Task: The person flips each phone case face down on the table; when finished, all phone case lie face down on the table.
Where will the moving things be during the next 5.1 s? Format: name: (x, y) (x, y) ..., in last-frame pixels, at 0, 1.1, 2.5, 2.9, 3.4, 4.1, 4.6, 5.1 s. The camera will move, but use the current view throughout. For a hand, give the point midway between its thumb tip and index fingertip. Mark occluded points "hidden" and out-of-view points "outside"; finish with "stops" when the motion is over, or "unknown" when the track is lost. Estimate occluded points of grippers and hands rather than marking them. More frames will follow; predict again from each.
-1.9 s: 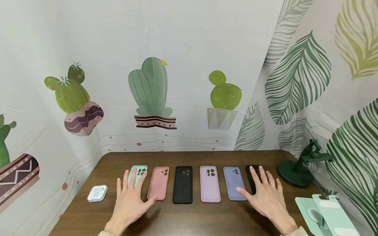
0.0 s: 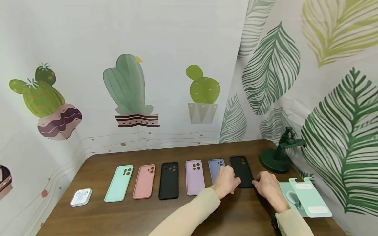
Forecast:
left hand: (237, 184) (238, 180) (252, 173) (247, 172) (242, 176) (242, 179) (237, 179) (213, 180)
right hand: (257, 182) (257, 183) (255, 175) (250, 179) (253, 178) (255, 178) (254, 174) (233, 181)

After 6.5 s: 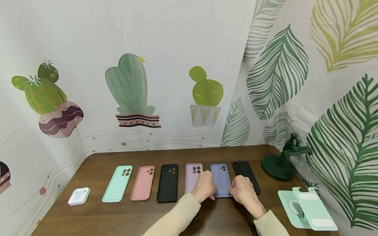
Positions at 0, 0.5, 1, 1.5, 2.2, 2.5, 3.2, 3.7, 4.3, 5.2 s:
left hand: (213, 187) (214, 189) (224, 182) (228, 184) (223, 183) (220, 179) (214, 185) (214, 189) (215, 188) (210, 189)
right hand: (233, 191) (232, 189) (233, 184) (231, 183) (227, 187) (224, 191) (228, 191) (229, 192) (228, 190) (223, 187)

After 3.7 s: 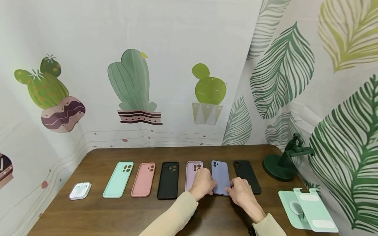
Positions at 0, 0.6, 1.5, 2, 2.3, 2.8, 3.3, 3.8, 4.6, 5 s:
left hand: (215, 187) (215, 186) (211, 187) (194, 185) (186, 184) (186, 187) (187, 189) (188, 190) (200, 187) (202, 186)
right hand: (229, 191) (228, 189) (224, 185) (210, 188) (205, 189) (203, 191) (207, 192) (206, 190) stops

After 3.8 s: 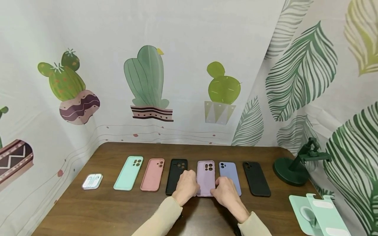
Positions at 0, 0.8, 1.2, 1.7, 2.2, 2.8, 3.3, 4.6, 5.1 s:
left hand: (197, 188) (210, 186) (211, 185) (210, 184) (203, 179) (200, 182) (198, 186) (187, 183) (169, 181)
right hand: (215, 190) (215, 187) (215, 187) (210, 183) (209, 188) (211, 190) (212, 190) (202, 185) (187, 186)

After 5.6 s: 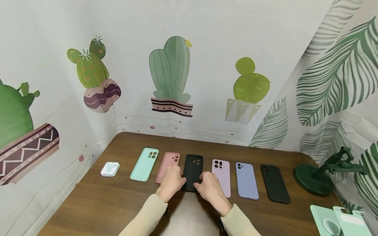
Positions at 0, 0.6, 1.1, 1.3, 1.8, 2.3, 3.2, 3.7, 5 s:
left hand: (182, 181) (182, 181) (184, 182) (185, 181) (191, 179) (196, 179) (188, 172) (186, 177) (166, 169)
right hand: (198, 182) (202, 187) (205, 186) (203, 184) (202, 180) (197, 179) (192, 189) (198, 187) (180, 182)

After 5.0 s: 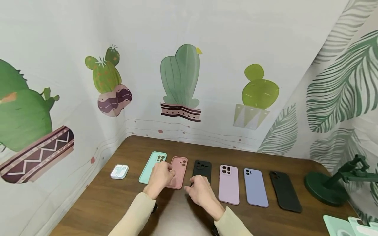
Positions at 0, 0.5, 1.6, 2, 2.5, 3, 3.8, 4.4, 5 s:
left hand: (173, 173) (166, 177) (175, 176) (179, 176) (182, 174) (172, 169) (171, 175) (167, 174) (146, 166)
right hand: (188, 186) (185, 185) (183, 185) (181, 179) (181, 177) (176, 186) (184, 188) (181, 186) (158, 185)

